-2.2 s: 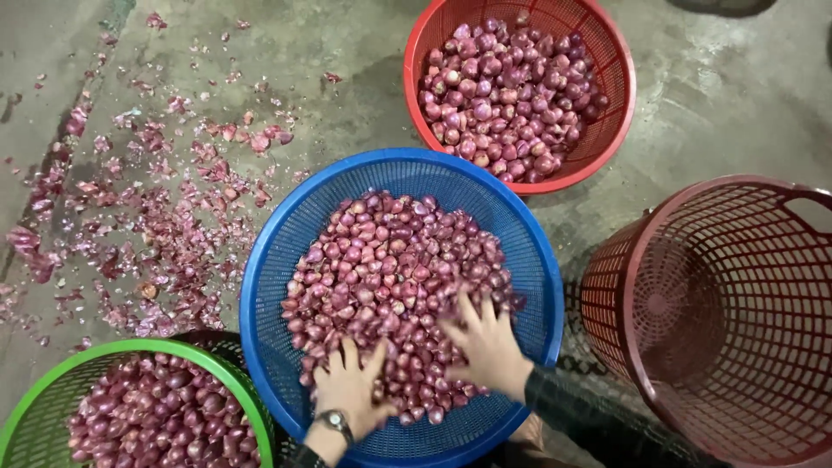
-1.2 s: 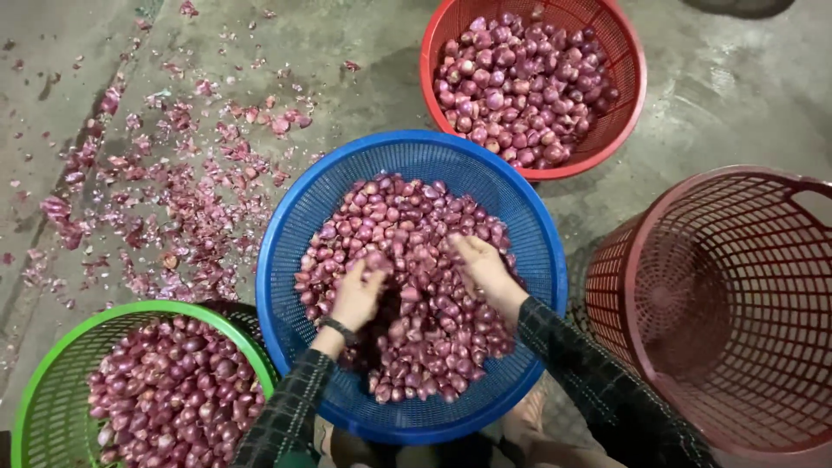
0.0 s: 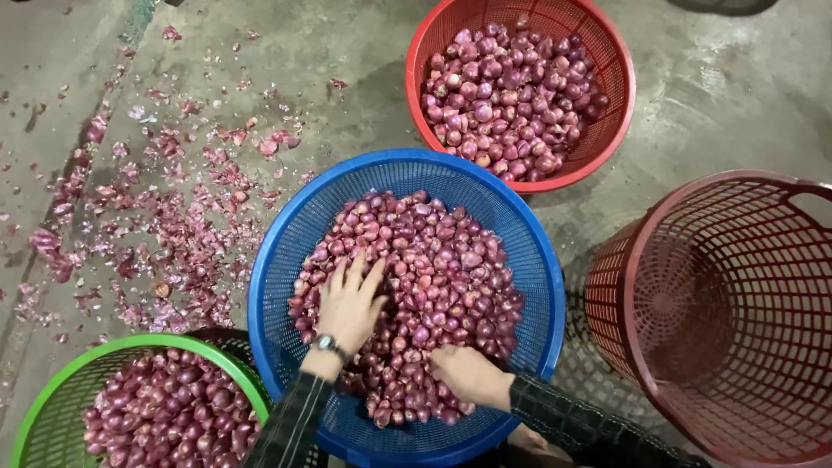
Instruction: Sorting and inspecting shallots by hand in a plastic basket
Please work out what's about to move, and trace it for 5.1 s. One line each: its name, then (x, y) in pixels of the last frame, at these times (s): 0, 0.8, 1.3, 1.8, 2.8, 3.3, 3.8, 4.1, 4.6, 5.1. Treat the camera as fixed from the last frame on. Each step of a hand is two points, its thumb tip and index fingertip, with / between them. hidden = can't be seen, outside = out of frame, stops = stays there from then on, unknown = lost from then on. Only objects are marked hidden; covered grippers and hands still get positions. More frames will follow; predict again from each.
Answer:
left hand: (385, 299)/(384, 268) (418, 361)/(399, 375) (421, 349)/(427, 314) (409, 401)/(413, 389) (310, 329)/(321, 299) (385, 320)/(380, 312) (382, 255)/(367, 234) (423, 313)/(421, 290) (420, 354)/(413, 358) (334, 298)/(317, 271)
right hand: (440, 370)/(444, 373) (449, 261)/(458, 260) (480, 252)/(481, 243) (499, 258)/(503, 277) (455, 322)/(450, 311) (446, 315)/(430, 314) (450, 287)/(439, 281) (470, 264)/(459, 271) (463, 239)/(452, 241) (428, 283)/(419, 281)

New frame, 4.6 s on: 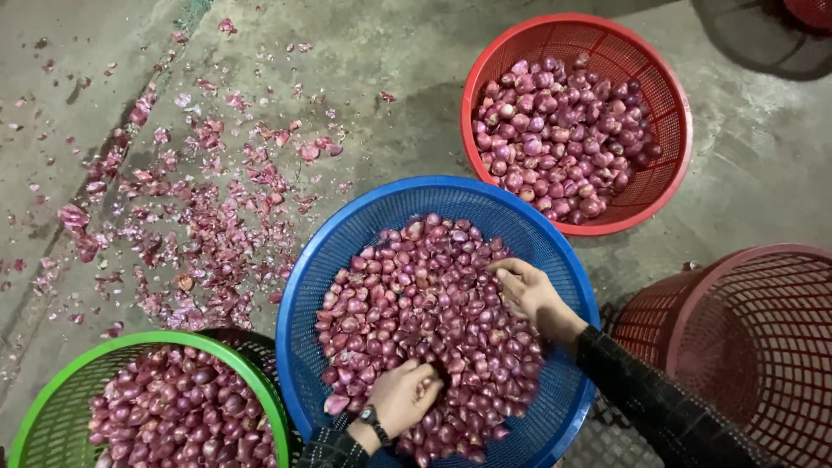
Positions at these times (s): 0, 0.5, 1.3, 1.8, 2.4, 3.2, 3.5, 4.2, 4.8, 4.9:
left hand: (439, 383)/(431, 385) (359, 314)/(345, 284) (436, 390)/(440, 370) (450, 354)/(450, 299) (399, 321)/(418, 312) (396, 332)/(399, 330) (414, 409)/(411, 408) (409, 350)/(412, 340) (460, 416)/(479, 377) (465, 450)/(477, 406)
right hand: (499, 272)/(487, 273) (452, 308)/(442, 305) (503, 338)/(484, 317) (473, 326)/(450, 299) (487, 333)/(484, 326) (436, 392)/(431, 393) (443, 391)/(449, 389) (486, 328)/(474, 332) (487, 353)/(479, 350) (495, 342)/(485, 341)

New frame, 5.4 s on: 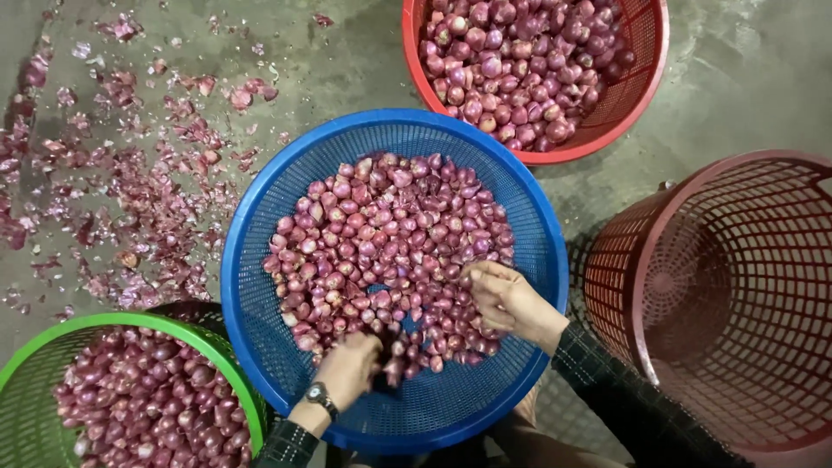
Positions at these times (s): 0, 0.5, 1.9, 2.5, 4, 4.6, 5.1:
small bunch of purple shallots: (481, 292) (479, 292) (473, 316) (511, 233) hidden hidden hidden
left hand: (376, 353)/(377, 361) (315, 311)/(330, 312) (340, 265)/(361, 251) (339, 248)/(337, 214) (367, 264)/(355, 264) (350, 270)/(355, 249) (364, 296)/(353, 309)
right hand: (474, 276)/(462, 279) (475, 277)/(465, 273) (462, 298)/(448, 298) (515, 197)/(500, 204) (456, 286)/(456, 269) (441, 350)/(430, 309) (399, 365)/(392, 336)

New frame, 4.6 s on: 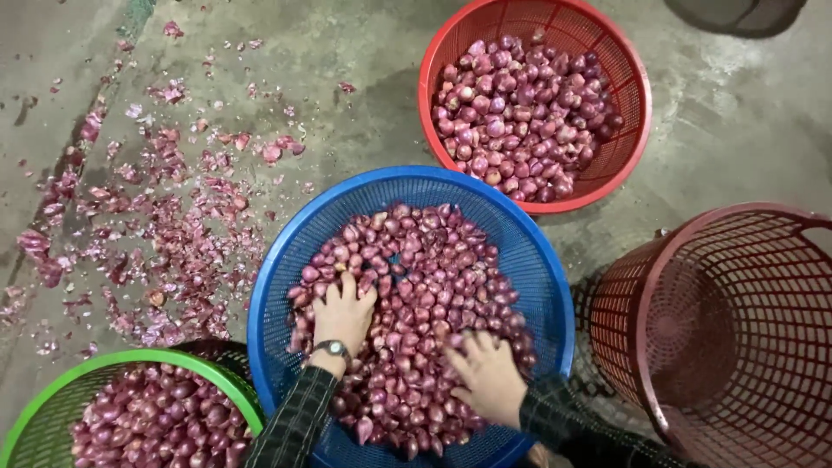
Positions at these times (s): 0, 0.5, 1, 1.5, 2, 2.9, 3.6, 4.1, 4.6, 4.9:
left hand: (365, 309)/(370, 290) (378, 335)/(366, 348) (449, 423)/(453, 392) (367, 296)/(368, 292) (368, 292)/(356, 287) (384, 291)/(391, 262) (425, 379)/(437, 369) (426, 329)/(409, 345) (391, 316)/(391, 298) (409, 376)/(406, 359)
right hand: (451, 390)/(441, 348) (413, 403)/(405, 374) (472, 275)/(461, 269) (470, 284)/(470, 280) (434, 357)/(427, 350) (458, 322)/(442, 323) (431, 286)/(419, 254) (462, 320)/(466, 323) (452, 291)/(448, 288) (455, 284)/(447, 282)

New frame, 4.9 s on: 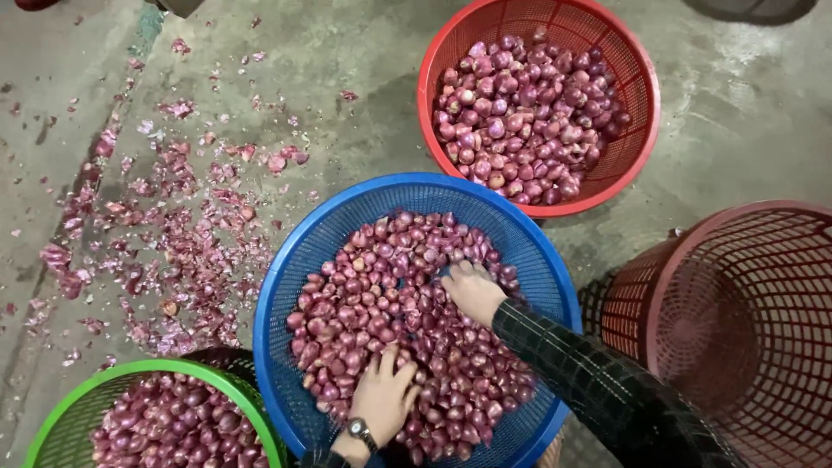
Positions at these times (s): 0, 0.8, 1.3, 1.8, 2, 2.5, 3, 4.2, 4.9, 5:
small bunch of purple shallots: hidden hidden hidden (469, 316) (456, 325) (441, 351) (476, 350) (472, 352) (463, 373) (485, 310)
left hand: (416, 383)/(413, 366) (371, 306)/(367, 292) (426, 299)/(431, 292) (427, 323)/(436, 317) (411, 321)/(426, 324) (398, 339)/(444, 324) (327, 358)/(327, 335) (342, 335)/(346, 325) (455, 397)/(455, 350) (460, 424)/(462, 380)
right hand: (462, 290)/(454, 288) (462, 284)/(465, 265) (469, 261)/(467, 268) (472, 286)/(447, 300) (463, 294)/(434, 311) (450, 318)/(425, 336) (460, 326)/(479, 341) (460, 338)/(450, 340) (453, 330)/(447, 347) (496, 274)/(481, 279)

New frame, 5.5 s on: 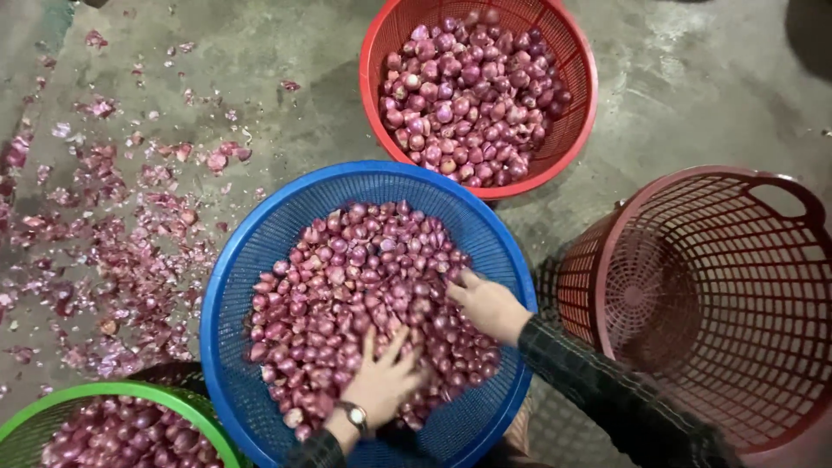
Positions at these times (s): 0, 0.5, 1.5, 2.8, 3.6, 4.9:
left hand: (397, 391)/(431, 368) (363, 295)/(365, 274) (370, 339)/(384, 328) (325, 377)/(300, 337) (395, 389)/(400, 381) (409, 365)/(405, 339)
right hand: (463, 301)/(456, 295) (447, 303)/(451, 293) (478, 302)/(455, 264) (435, 392)/(425, 391) (454, 281)/(444, 274) (424, 366)/(416, 368)

